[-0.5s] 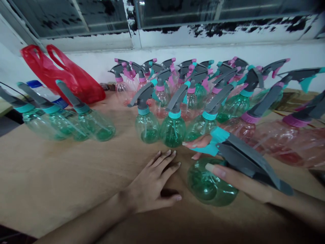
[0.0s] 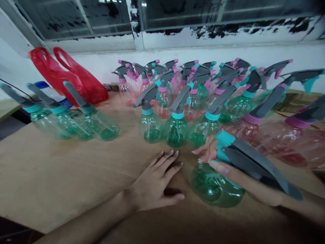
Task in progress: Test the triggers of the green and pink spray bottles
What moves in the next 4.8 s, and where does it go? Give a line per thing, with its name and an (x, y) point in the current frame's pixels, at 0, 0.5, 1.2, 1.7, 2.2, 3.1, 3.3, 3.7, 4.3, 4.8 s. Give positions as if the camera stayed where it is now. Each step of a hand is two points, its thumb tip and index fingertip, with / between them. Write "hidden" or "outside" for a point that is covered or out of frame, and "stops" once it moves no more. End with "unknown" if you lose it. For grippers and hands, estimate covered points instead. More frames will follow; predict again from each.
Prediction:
green spray bottle: (223, 174) (185, 184) (108, 166) (116, 136) (120, 125) (122, 118) stops
green spray bottle: (149, 120) (149, 120) (149, 120) (149, 120) (149, 120) (143, 137) (151, 158) (179, 175) (206, 171) (215, 172)
left hand: (184, 200)/(185, 164) (181, 213)/(176, 159) (123, 187)/(109, 160) (121, 151)/(108, 135) (123, 135)/(113, 122) (121, 151)/(110, 128) (146, 173)/(133, 139) (186, 214)/(176, 164) (227, 221)/(207, 168) (242, 219)/(210, 156)
right hand: (209, 166)/(209, 165) (173, 172)/(162, 154) (78, 158)/(82, 143) (104, 151)/(109, 121) (119, 118)/(134, 97) (108, 129)/(134, 121) (121, 156)/(140, 149) (195, 218)/(165, 182) (218, 196)/(205, 135) (221, 169)/(210, 144)

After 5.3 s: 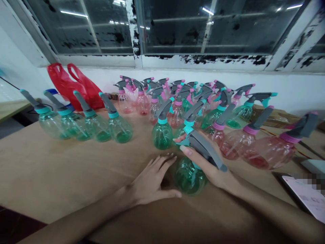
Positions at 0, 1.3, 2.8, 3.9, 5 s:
green spray bottle: (193, 168) (195, 161) stops
left hand: (182, 199)/(179, 157) (176, 197)/(177, 164) stops
right hand: (182, 151)/(182, 145) (189, 142)/(187, 149) (186, 147)/(179, 138) (185, 148)/(177, 135) (185, 147)/(177, 131)

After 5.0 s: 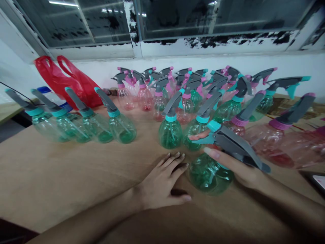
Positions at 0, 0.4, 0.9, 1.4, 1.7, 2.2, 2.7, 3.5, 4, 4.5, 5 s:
right hand: (205, 151)/(194, 131) (206, 150)/(196, 130) (205, 150)/(193, 136) (209, 152)/(198, 146) (208, 152)/(193, 133) (205, 153)/(194, 135) (204, 152)/(193, 133) (206, 153)/(196, 143) (205, 151)/(192, 140) (205, 152)/(193, 134) (205, 153)/(193, 137)

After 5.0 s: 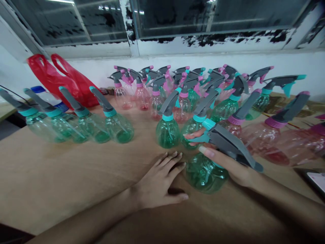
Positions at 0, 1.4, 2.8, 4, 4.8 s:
green spray bottle: (211, 164) (213, 167) (213, 166) (209, 177) (142, 156)
left hand: (188, 201)/(186, 165) (189, 201)/(186, 164) (188, 200)/(186, 165) (184, 201)/(183, 167) (141, 184)/(127, 156)
right hand: (200, 152)/(189, 136) (206, 150)/(201, 153) (203, 155)/(189, 137) (196, 160)/(196, 166) unknown

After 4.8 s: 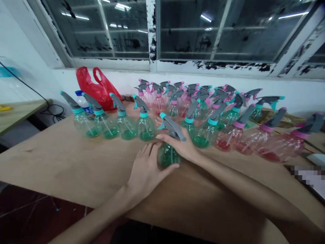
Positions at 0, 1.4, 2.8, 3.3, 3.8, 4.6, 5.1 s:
green spray bottle: (170, 147) (164, 123) stops
green spray bottle: (188, 125) (186, 127) (224, 168) (225, 156) (226, 152) stops
left hand: (176, 163)/(163, 144) (167, 136)/(159, 121) (236, 200)/(216, 157) (205, 185)/(204, 152) (202, 181)/(200, 155) stops

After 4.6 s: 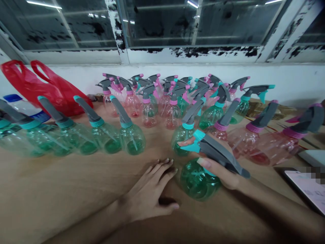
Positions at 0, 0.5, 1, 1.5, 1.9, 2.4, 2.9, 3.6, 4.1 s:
right hand: (194, 162)/(186, 148) (195, 162)/(187, 149) (194, 162)/(187, 148) (194, 162)/(190, 152) (195, 160)/(190, 153) (196, 163)/(188, 149) stops

